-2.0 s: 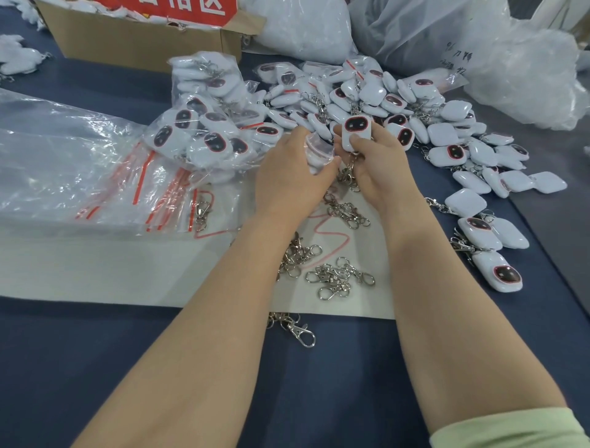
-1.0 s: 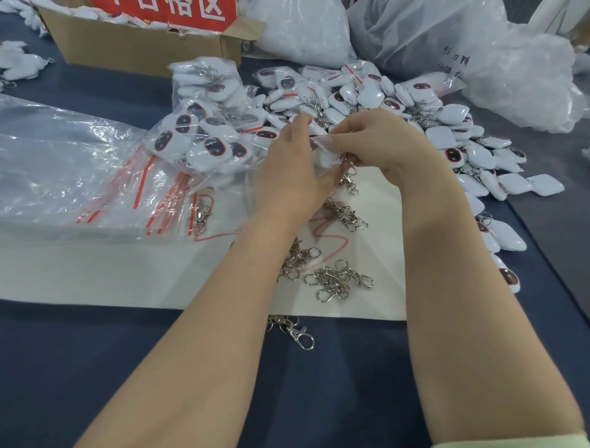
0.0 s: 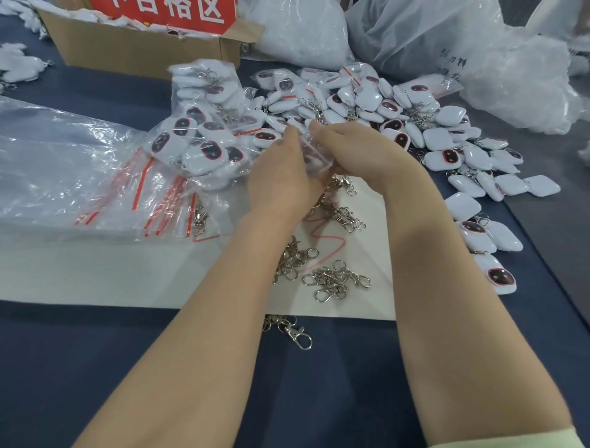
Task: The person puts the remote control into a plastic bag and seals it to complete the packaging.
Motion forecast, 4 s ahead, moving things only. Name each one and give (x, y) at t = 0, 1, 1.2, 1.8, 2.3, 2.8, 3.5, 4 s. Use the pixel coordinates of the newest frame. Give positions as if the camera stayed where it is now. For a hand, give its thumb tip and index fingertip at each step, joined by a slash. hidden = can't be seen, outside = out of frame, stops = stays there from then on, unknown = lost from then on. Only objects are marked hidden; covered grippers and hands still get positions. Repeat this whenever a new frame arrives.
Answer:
white keychain remote control: hidden (360, 137) (360, 137) (379, 133) (365, 139) (362, 138) (333, 128) (319, 152)
left hand: (333, 160)/(298, 135) (326, 161)/(302, 149) (325, 160)/(299, 144) (332, 158)/(301, 142) (333, 158)/(300, 142) (332, 159)/(300, 142) (335, 162)/(297, 131) (340, 161)/(305, 138)
right hand: (305, 124)/(311, 160) (351, 151)/(346, 151) (336, 155)/(340, 147) (367, 136)/(373, 131) (361, 131)/(360, 130) (362, 134)/(355, 127) (321, 120)/(339, 117) (321, 149)/(310, 144)

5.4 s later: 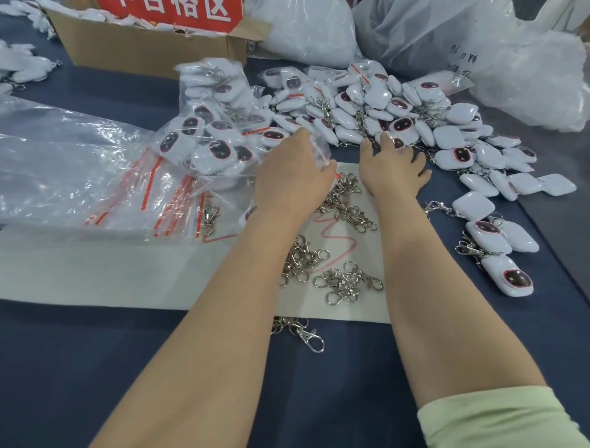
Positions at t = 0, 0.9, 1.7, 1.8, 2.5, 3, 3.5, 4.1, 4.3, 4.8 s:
clear zip bag with red seal: (312, 163) (313, 163) (314, 163) (314, 163) (314, 163) (314, 163) (314, 163) (319, 163) (319, 165) (304, 177)
white keychain remote control: (393, 142) (379, 139) (365, 126) (370, 129) (372, 130) (361, 134) (363, 129) (331, 154) (327, 158) hidden
left hand: (333, 154)/(312, 141) (334, 154)/(311, 139) (335, 156)/(314, 148) (335, 156)/(315, 148) (335, 155)/(312, 145) (335, 154)/(311, 140) (336, 156)/(315, 145) (355, 170)/(319, 142) (353, 171)/(316, 137) (348, 172)/(315, 133)
right hand: (368, 141)/(383, 135) (357, 142)/(367, 140) (364, 129)/(361, 122) (373, 122)/(367, 115) (366, 119)/(362, 119) (365, 125)/(354, 123) (354, 139)/(352, 124) (323, 141)/(336, 147) (315, 147)/(326, 149) (318, 159)/(321, 170)

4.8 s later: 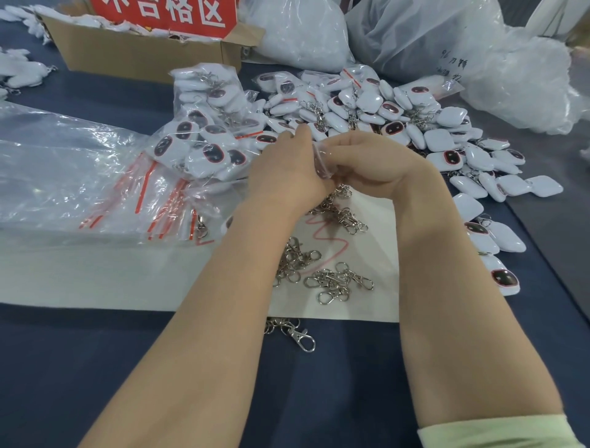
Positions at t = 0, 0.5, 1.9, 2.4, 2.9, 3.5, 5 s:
clear zip bag with red seal: (295, 180) (252, 197) (249, 198) (249, 198) (249, 198) (246, 198) (242, 202)
white keychain remote control: hidden (339, 137) (351, 137) (346, 145) (342, 143) (345, 132) (315, 158)
left hand: (338, 174)/(306, 137) (330, 171)/(306, 152) (332, 174)/(307, 159) (333, 175)/(307, 160) (335, 174)/(309, 160) (332, 176)/(307, 160) (328, 164)/(303, 141)
right hand: (308, 162)/(311, 173) (324, 161)/(313, 145) (351, 128)/(350, 124) (338, 136)/(336, 132) (344, 131)/(335, 129) (335, 143)/(328, 128) (315, 162)/(304, 160)

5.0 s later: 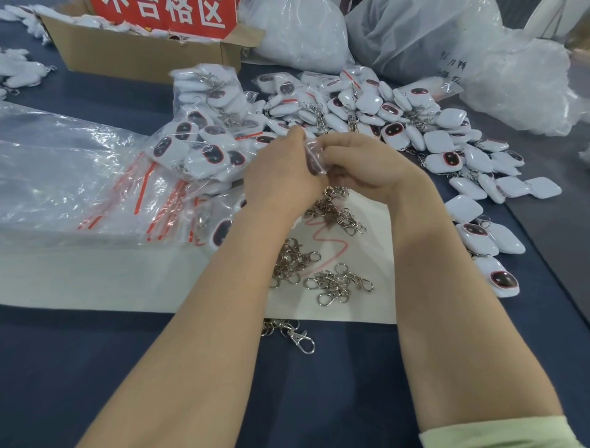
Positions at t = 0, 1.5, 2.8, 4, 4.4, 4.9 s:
white keychain remote control: hidden hidden (345, 139) (332, 168) (324, 169) hidden
left hand: (328, 165)/(303, 142) (306, 183)/(307, 196) (332, 173)/(322, 160) (337, 178)/(316, 148) (334, 176)/(313, 139) (324, 177)/(306, 147)
right hand: (315, 163)/(304, 161) (270, 94)/(287, 130) (337, 135)/(333, 133) (325, 156)/(337, 162) (315, 171)/(312, 178) (318, 174)/(313, 176)

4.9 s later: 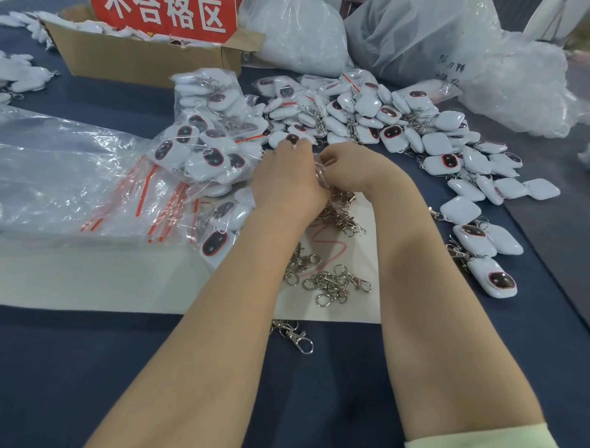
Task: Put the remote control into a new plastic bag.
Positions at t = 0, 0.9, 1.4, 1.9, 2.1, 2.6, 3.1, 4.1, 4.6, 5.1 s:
clear zip bag with red seal: (242, 214) (309, 145) (323, 140) (294, 138) (292, 130) (322, 128) (307, 142) (310, 148) stops
left hand: (323, 179)/(305, 150) (327, 69)/(313, 73) (360, 100)/(319, 68) (302, 100)/(283, 77) (296, 94)/(253, 63) (279, 48)/(293, 71) (272, 80)/(280, 91) (289, 91)/(292, 94) (275, 88)/(285, 103) (290, 88)/(294, 101)
right hand: (317, 176)/(312, 179) (331, 92)/(340, 109) (350, 62)/(333, 46) (279, 93)/(288, 105) (276, 102)/(296, 106) (354, 67)/(346, 62) (324, 83)/(330, 77) (309, 95)/(309, 99) (315, 97)/(311, 110) (313, 96)/(314, 113)

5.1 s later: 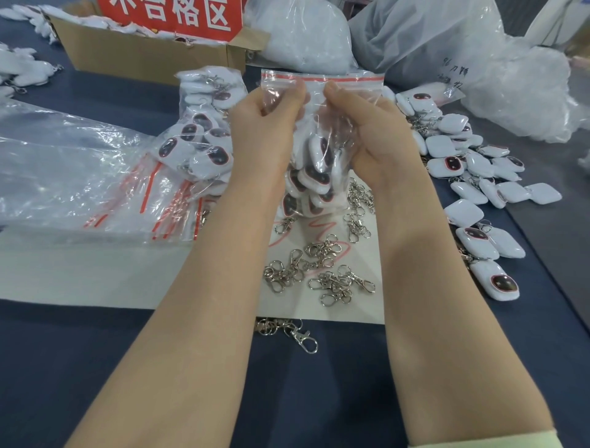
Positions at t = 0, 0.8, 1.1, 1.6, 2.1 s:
left hand: (298, 88)/(302, 101) (309, 92)/(304, 110) (304, 95)/(297, 108) (307, 97)/(311, 101) (302, 101)/(305, 104)
right hand: (321, 96)/(322, 113) (313, 101)/(309, 104) (321, 96)/(326, 105) (311, 99)/(313, 109) (313, 95)/(321, 98)

